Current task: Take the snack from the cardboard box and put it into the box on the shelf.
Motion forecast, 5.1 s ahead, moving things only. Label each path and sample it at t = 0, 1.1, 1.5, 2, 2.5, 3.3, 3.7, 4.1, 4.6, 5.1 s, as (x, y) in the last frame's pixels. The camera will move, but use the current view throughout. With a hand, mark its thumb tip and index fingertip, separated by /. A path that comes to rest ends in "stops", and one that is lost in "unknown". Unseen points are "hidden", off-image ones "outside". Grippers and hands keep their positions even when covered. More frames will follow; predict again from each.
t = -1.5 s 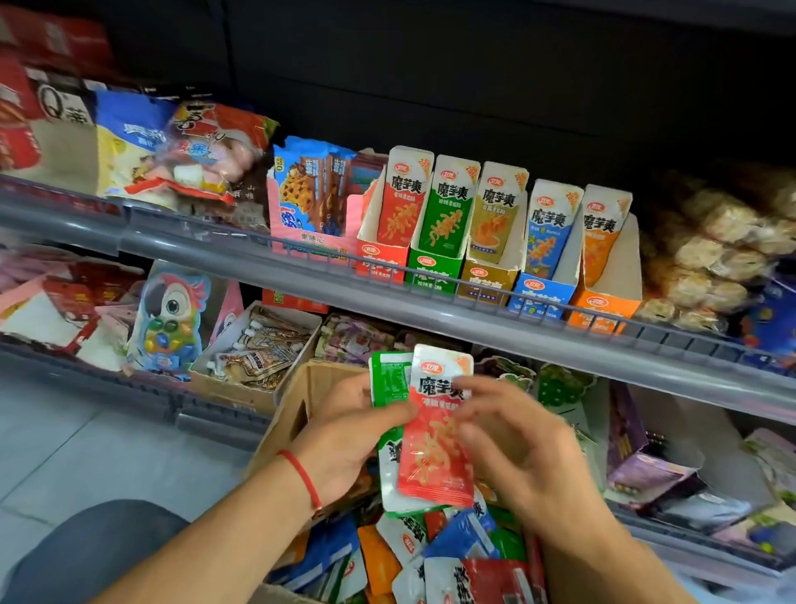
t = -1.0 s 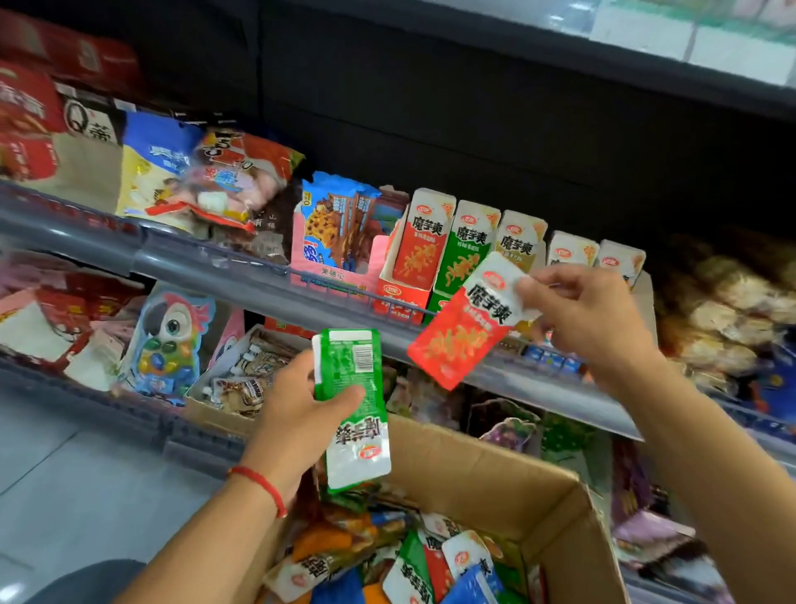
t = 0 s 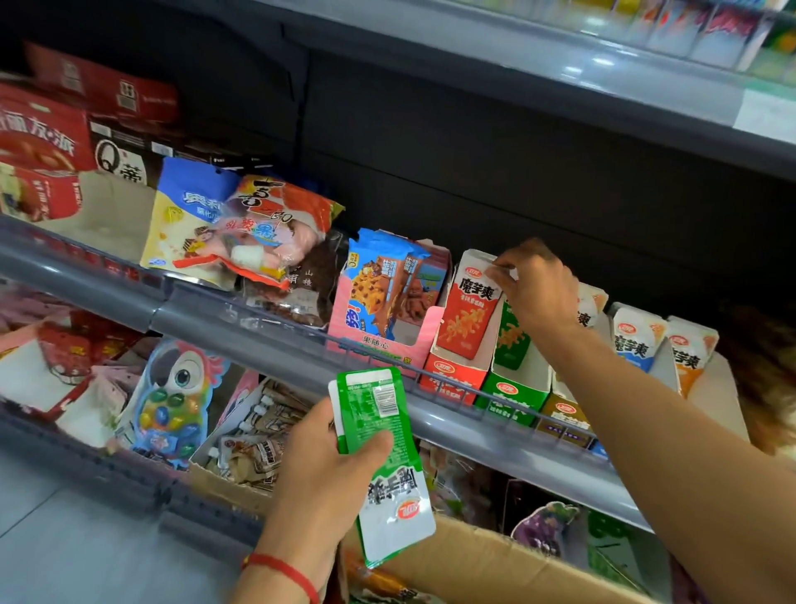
green snack packet: (384, 463) (431, 524) (536, 563) (505, 553) (523, 554) (519, 513) (579, 282) (520, 325) stops
green snack packet: (337, 411) (383, 454) (421, 548) (462, 501) hidden hidden hidden hidden hidden hidden
left hand: (389, 439)/(388, 415) (412, 464)/(426, 460) (422, 489)/(440, 483) (474, 503)/(477, 489) (510, 551)/(536, 496) (514, 549)/(512, 493) (423, 451)/(425, 413) (425, 452)/(427, 410) (422, 461)/(428, 422) (409, 516)/(424, 491)
right hand: (491, 267)/(498, 265) outside/(471, 579) (602, 494)/(595, 512) (556, 501)/(546, 512) (563, 522)/(556, 509) (560, 497)/(558, 462) (601, 274)/(612, 238) (529, 309)/(531, 271) (534, 304)/(541, 266) outside

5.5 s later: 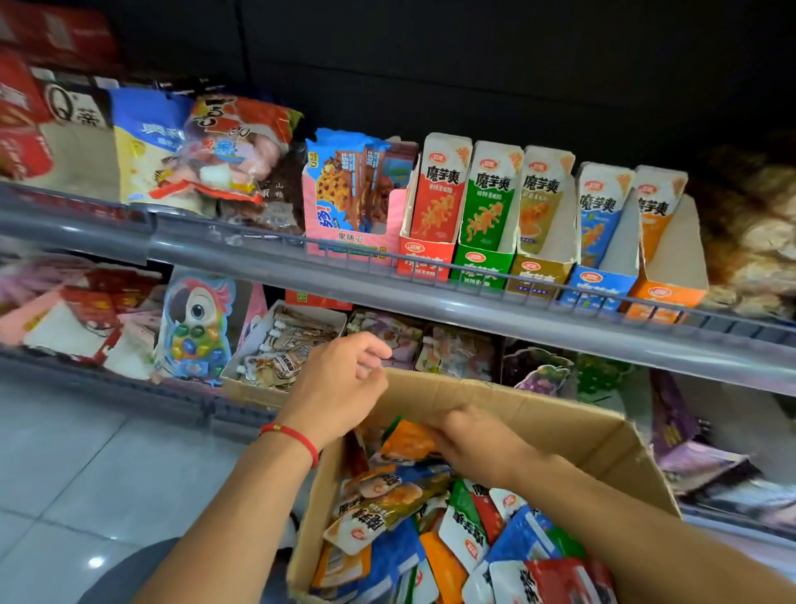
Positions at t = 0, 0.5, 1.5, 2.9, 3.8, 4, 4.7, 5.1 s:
orange snack packet: (408, 441) (481, 397) (466, 406) (387, 327) (477, 355) (570, 330) (678, 218) (665, 225)
green snack packet: hidden (545, 377) (512, 405) (492, 203) (490, 191) stops
left hand: (380, 367)/(394, 353) (447, 404)/(433, 356) (439, 361)/(456, 362) (379, 280)/(373, 297) (452, 316)/(463, 315) (539, 284)/(545, 279) (684, 175)/(686, 168) (668, 191)/(662, 178)
right hand: (430, 435)/(430, 434) (552, 412)/(537, 413) (544, 436)/(537, 440) (507, 155)/(508, 148) (538, 359)/(528, 331) (657, 347)/(649, 331) (764, 342)/(774, 320) (751, 355)/(751, 335)

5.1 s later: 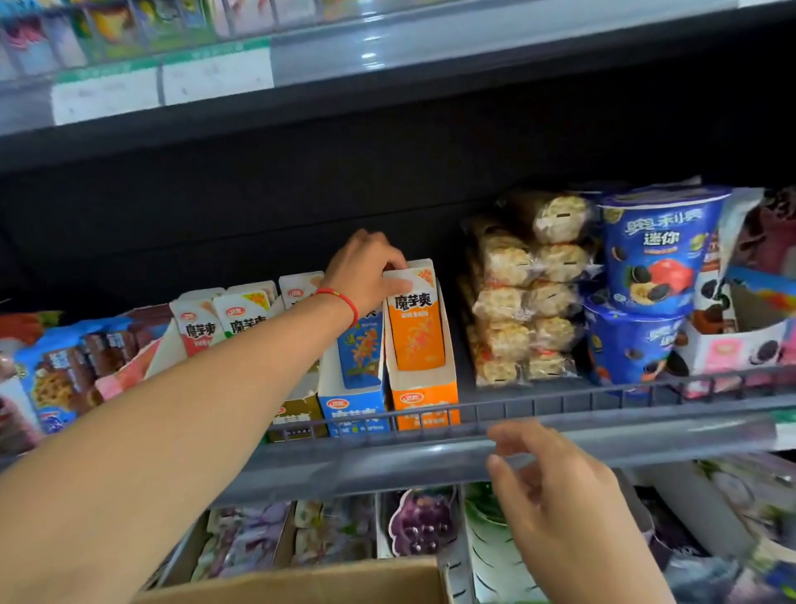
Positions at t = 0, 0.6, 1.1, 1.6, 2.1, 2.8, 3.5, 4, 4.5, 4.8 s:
orange snack packet: (415, 318) (395, 330) stops
blue snack packet: hidden outside outside outside (363, 567) outside outside (356, 290) (374, 327) (371, 327)
left hand: (411, 283)/(406, 272) (329, 432)/(353, 422) outside outside outside outside outside (177, 585)/(192, 568) (184, 577)/(197, 564) (182, 584)/(195, 565)
right hand: (485, 460)/(478, 435) (400, 531)/(391, 510) outside outside outside/(340, 592) outside outside (342, 259)/(357, 251) (350, 305)/(351, 272) (349, 305)/(349, 273)

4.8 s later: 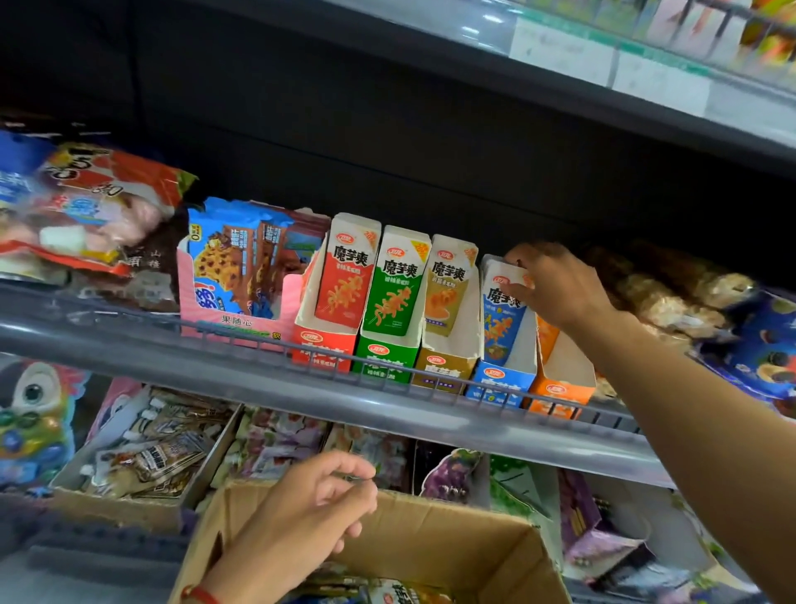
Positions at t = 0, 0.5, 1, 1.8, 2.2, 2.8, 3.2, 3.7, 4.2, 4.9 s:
green snack packet: hidden hidden hidden (399, 560) (370, 541) (413, 538) (417, 571) (399, 505) (395, 425) (404, 288)
gold snack packet: hidden hidden hidden (470, 521) (457, 580) (480, 521) (421, 513) (357, 461) (336, 466) (287, 419)
left hand: (377, 487)/(377, 473) (353, 535)/(360, 519) (345, 544)/(352, 523) (377, 558)/(380, 544) (366, 535)/(366, 531) (414, 586)/(428, 555) (396, 574)/(406, 522) (362, 517)/(353, 472) (347, 511)/(334, 438) (305, 450)/(292, 412)
right hand: (501, 287)/(509, 258) (429, 474)/(428, 461) (410, 603)/(408, 593) (459, 539)/(447, 538) (476, 533)/(462, 526) (442, 522)/(423, 503) (445, 548)/(433, 510) (446, 450)/(442, 458) (438, 379)/(434, 395) (399, 246)/(411, 243)

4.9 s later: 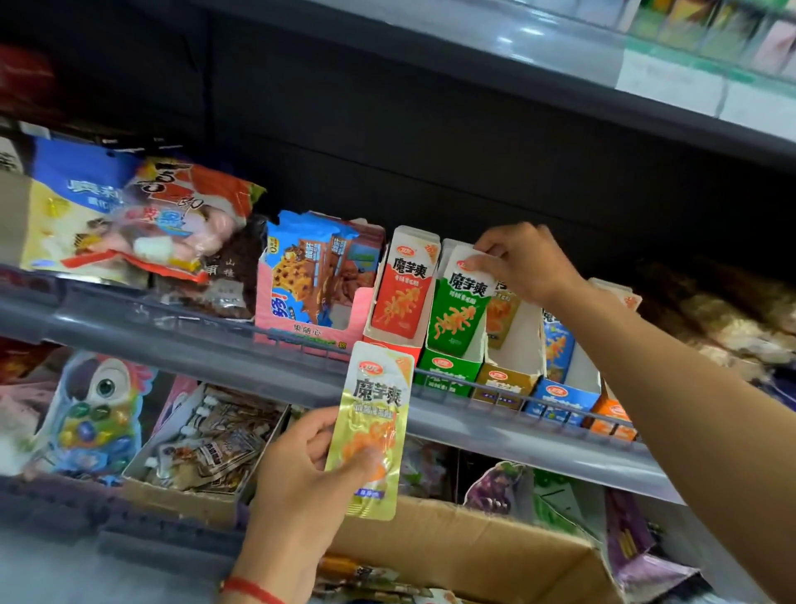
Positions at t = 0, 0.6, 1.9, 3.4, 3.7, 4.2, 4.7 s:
gold snack packet: (371, 431) (381, 431) (504, 306) stops
blue snack packet: hidden hidden hidden outside outside (422, 572) (489, 561)
pair of gold snack packets: hidden hidden hidden hidden hidden outside (446, 585)
left hand: (383, 461)/(370, 423) (383, 453)/(380, 422) (393, 476)/(395, 438) (367, 551)/(389, 527) (370, 543)/(388, 519) (352, 507)/(368, 483) (440, 589)/(456, 551)
right hand: (462, 261)/(473, 258) (454, 264)/(463, 247) (522, 275)/(527, 266) outside/(404, 584) (392, 603)/(391, 585) (470, 575)/(480, 588) outside

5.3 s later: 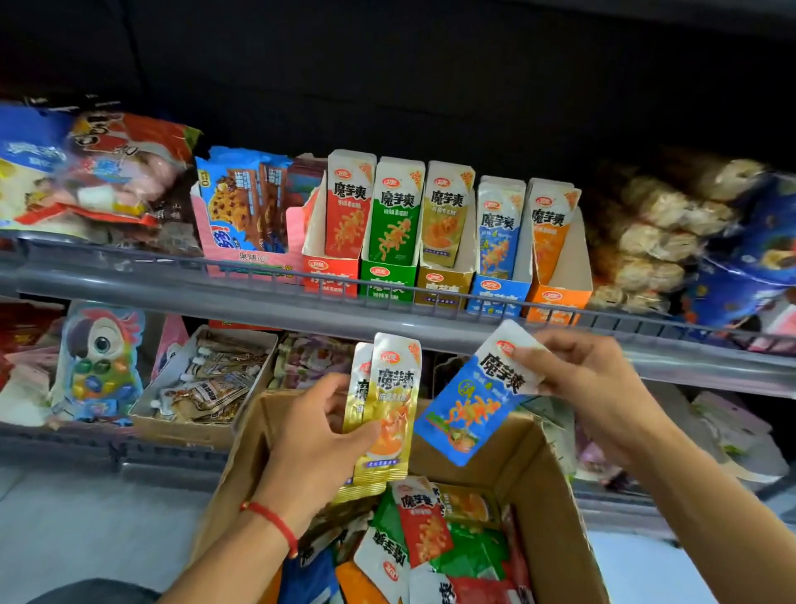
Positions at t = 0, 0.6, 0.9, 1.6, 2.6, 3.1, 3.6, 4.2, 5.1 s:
blue snack packet: (483, 392) (511, 238) (503, 239) (496, 243) stops
pair of gold snack packets: (383, 415) (371, 392) (375, 388) (392, 404) (449, 223) stops
red snack packet: (423, 521) (423, 521) (423, 521) (423, 521) (423, 521) (423, 521) (423, 521) (407, 500) (416, 496)
left hand: (386, 426)/(379, 387) (381, 392)/(353, 361) (382, 394)/(362, 359) (375, 433)/(384, 372) (360, 385)/(369, 334) (338, 378)/(345, 339) (344, 481)/(364, 460) (340, 484)/(359, 468) (386, 453)/(387, 436)
right hand: (514, 354)/(508, 357) (518, 196)/(524, 192) (509, 203)/(514, 187) (390, 378)/(410, 345) (445, 200)/(449, 173) (455, 193)/(458, 160) (402, 537)/(389, 496) (428, 599)/(373, 529) (427, 459)/(436, 452)

